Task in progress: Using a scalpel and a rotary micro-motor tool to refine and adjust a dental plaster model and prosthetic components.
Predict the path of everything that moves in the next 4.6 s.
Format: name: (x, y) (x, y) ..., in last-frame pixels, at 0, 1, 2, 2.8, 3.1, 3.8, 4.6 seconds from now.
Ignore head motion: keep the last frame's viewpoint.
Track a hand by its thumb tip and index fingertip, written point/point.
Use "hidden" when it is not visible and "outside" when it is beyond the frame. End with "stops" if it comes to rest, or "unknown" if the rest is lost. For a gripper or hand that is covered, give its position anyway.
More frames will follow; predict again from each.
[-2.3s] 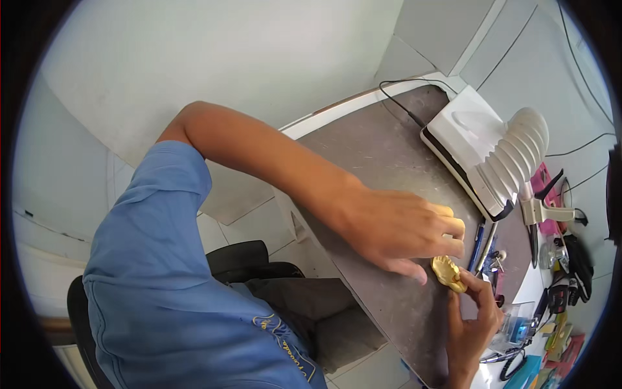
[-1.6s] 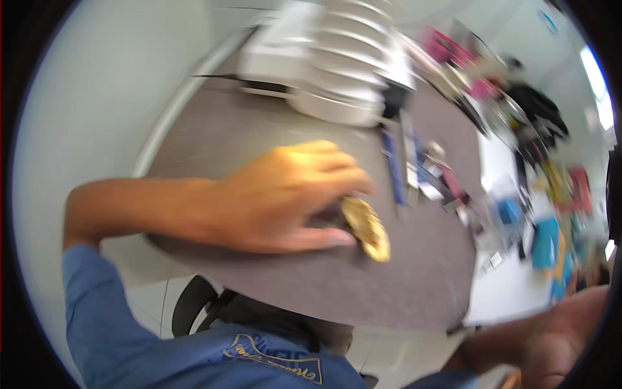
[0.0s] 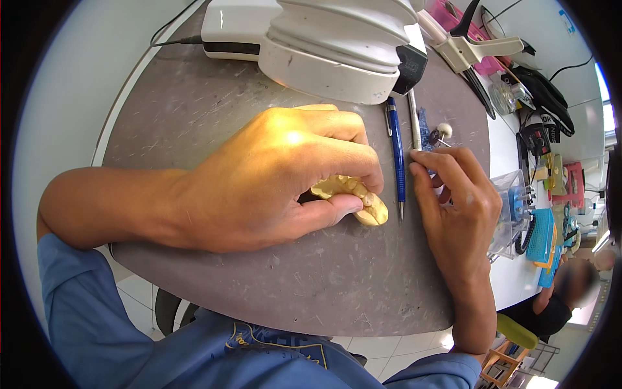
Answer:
yellow dental plaster model: (354, 198) (346, 198) (341, 196) (369, 180) (366, 178) (369, 182) (370, 181)
silver metal scalpel: (415, 128) (467, 138) (477, 218) (477, 216) (478, 218) (474, 218) (473, 222)
small cream dental crown: (367, 199) (347, 132) (328, 111) stops
left hand: (341, 203)/(365, 190) (342, 141)/(348, 125) (328, 207)/(364, 169) (369, 199)/(390, 152) (365, 201)/(390, 154) (365, 204)/(391, 160) (372, 198)/(393, 146)
right hand: (418, 171)/(425, 163) (471, 169)/(471, 119) (455, 201)/(457, 161) (417, 206)/(438, 201) (412, 204)/(435, 200) (415, 203)/(433, 200) (406, 215)/(428, 201)

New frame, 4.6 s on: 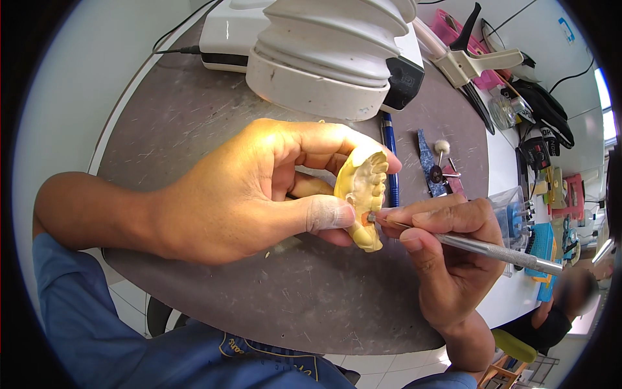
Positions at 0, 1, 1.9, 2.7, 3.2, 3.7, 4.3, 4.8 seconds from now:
yellow dental plaster model: (363, 199) (369, 208) (372, 202) (366, 208) (351, 215) (339, 258) (311, 256) (315, 288)
silver metal scalpel: (468, 245) (462, 207) (462, 230) (454, 207) (485, 234) (408, 334) (418, 356) (402, 353)
left hand: (362, 218)/(388, 163) (357, 232)/(395, 170) (357, 204)/(389, 150) (361, 228)/(382, 185) (348, 237)/(365, 192) (308, 269)/(348, 256) (298, 279)/(325, 275) (310, 306)/(330, 275)
right hand: (399, 235)/(423, 220) (409, 212)/(406, 212) (401, 235)/(405, 218) (421, 210)/(412, 212) (461, 217)/(447, 196) (398, 307)/(415, 308) (376, 330)/(402, 315) (352, 314)/(372, 314)

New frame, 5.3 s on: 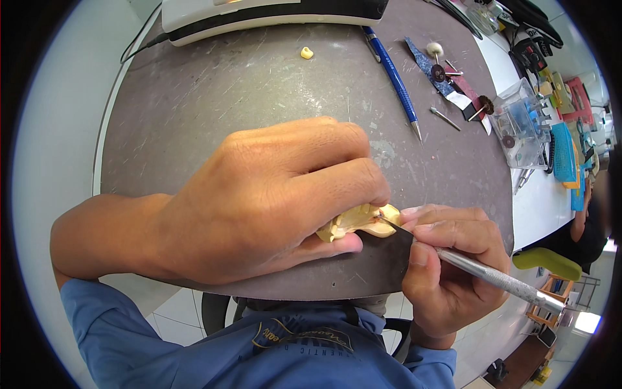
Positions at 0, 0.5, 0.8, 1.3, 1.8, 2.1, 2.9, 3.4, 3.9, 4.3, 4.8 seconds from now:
yellow dental plaster model: (359, 221) (364, 226) (369, 222) (368, 203) (365, 205) (366, 206) (368, 209) (360, 221) (372, 236) (394, 241) (382, 253)
silver metal scalpel: (471, 266) (475, 268) (478, 277) (476, 274) (471, 280) (471, 253) (498, 221) (459, 307) (477, 287) (472, 280) (470, 282)
left hand: (359, 244)/(371, 197) (365, 245)/(375, 197) (369, 247)/(386, 194) (354, 235)/(373, 181) (349, 227)/(386, 182) (347, 222)/(395, 174) (351, 219)/(400, 184) (342, 232)/(372, 226) (353, 254)/(369, 217) (355, 260)/(366, 226) (357, 264)/(371, 233)
right hand: (400, 238)/(424, 228) (417, 249)/(424, 233) (416, 260)/(422, 239) (428, 255)/(418, 227) (411, 262)/(400, 242) (410, 253)/(408, 241) (458, 225)/(475, 197) (423, 281)/(432, 273) (413, 261)/(437, 247) (408, 256)/(430, 247) (401, 256)/(425, 247)

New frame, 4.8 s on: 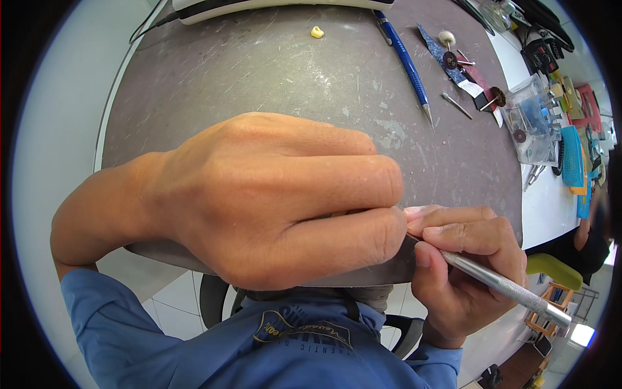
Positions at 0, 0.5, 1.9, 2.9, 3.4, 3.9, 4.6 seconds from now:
yellow dental plaster model: (391, 237) (376, 249) (371, 193) (370, 202) (381, 222) (376, 213) (370, 201)
silver metal scalpel: (481, 274) (487, 292) (481, 261) (456, 283) (491, 286) (479, 275) (480, 261)
left hand: (363, 249)/(380, 215) (378, 258)/(400, 209) (355, 206)/(373, 159) (355, 214)/(376, 163) (360, 254)/(395, 193) unknown
right hand: (410, 243)/(436, 235) (420, 252)/(432, 242) (408, 247)/(417, 243) (442, 242)/(448, 216) (440, 264)/(474, 250) (437, 245)/(458, 236) (426, 253)/(444, 234)

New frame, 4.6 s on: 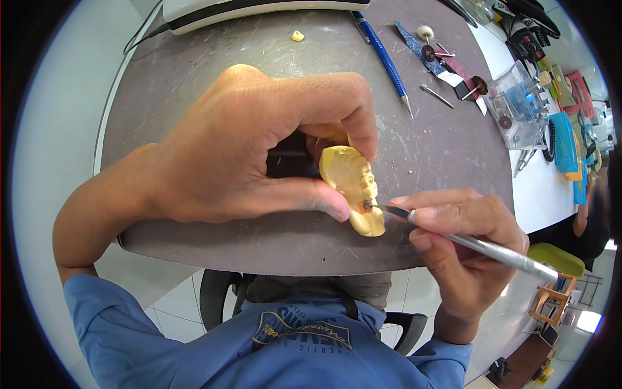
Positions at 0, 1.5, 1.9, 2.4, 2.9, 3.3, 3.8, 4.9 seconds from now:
yellow dental plaster model: (352, 189) (354, 203) (359, 190) (358, 192) (348, 183) (352, 191) (357, 196) (361, 175)
silver metal scalpel: (466, 241) (481, 230) (468, 260) (453, 278) (460, 247) (444, 271) (447, 285) (454, 22)
left hand: (336, 216)/(353, 153) (348, 255)/(370, 196) (340, 226)/(368, 156) (341, 232)/(364, 160) (336, 224)/(350, 155) (344, 229)/(358, 162) (346, 233)/(361, 165) (344, 221)/(351, 173)
right hand: (412, 236)/(428, 216) (444, 226)/(464, 190) (411, 240)/(433, 225) (401, 242)/(415, 227) (416, 220)/(441, 207) (400, 251)/(420, 231) (395, 245)/(415, 229) (466, 45)/(464, 17)

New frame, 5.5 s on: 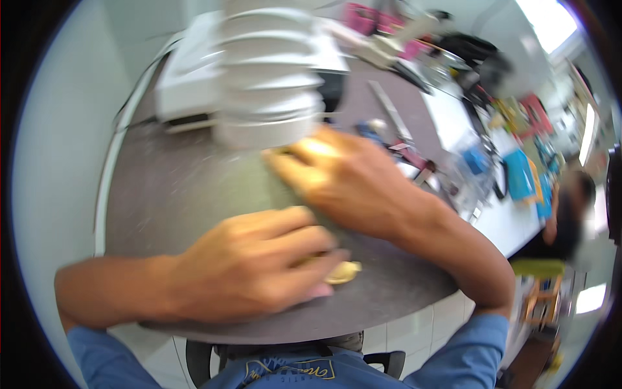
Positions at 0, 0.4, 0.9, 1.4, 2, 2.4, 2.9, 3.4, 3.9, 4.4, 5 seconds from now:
yellow dental plaster model: (335, 270) (312, 263) (284, 238) (304, 195) (257, 182) (312, 177) (333, 167) (337, 164) (339, 162) (339, 163) (345, 165)
small cream dental crown: (266, 153) hidden hidden hidden hidden (386, 133) (360, 147) (354, 157) (351, 162) (350, 165) (347, 169)
left hand: (315, 295)/(337, 265) (310, 295)/(313, 255) (274, 259)/(285, 236) (307, 173)/(294, 172) (283, 174)/(267, 160) (312, 195)/(313, 147) (319, 186)/(327, 148) (324, 185)/(328, 145) (328, 183)/(330, 145) (327, 186)/(329, 143) (335, 200)/(334, 146)
right hand: (308, 180)/(305, 166) (330, 172)/(331, 156) (337, 199)/(342, 185) (346, 177)/(362, 163) (337, 203)/(348, 182) (374, 152)/(367, 132) (371, 162)/(363, 148) (365, 171)/(362, 164) (365, 176)/(361, 166) (363, 175)/(357, 166) (361, 183)/(356, 175)

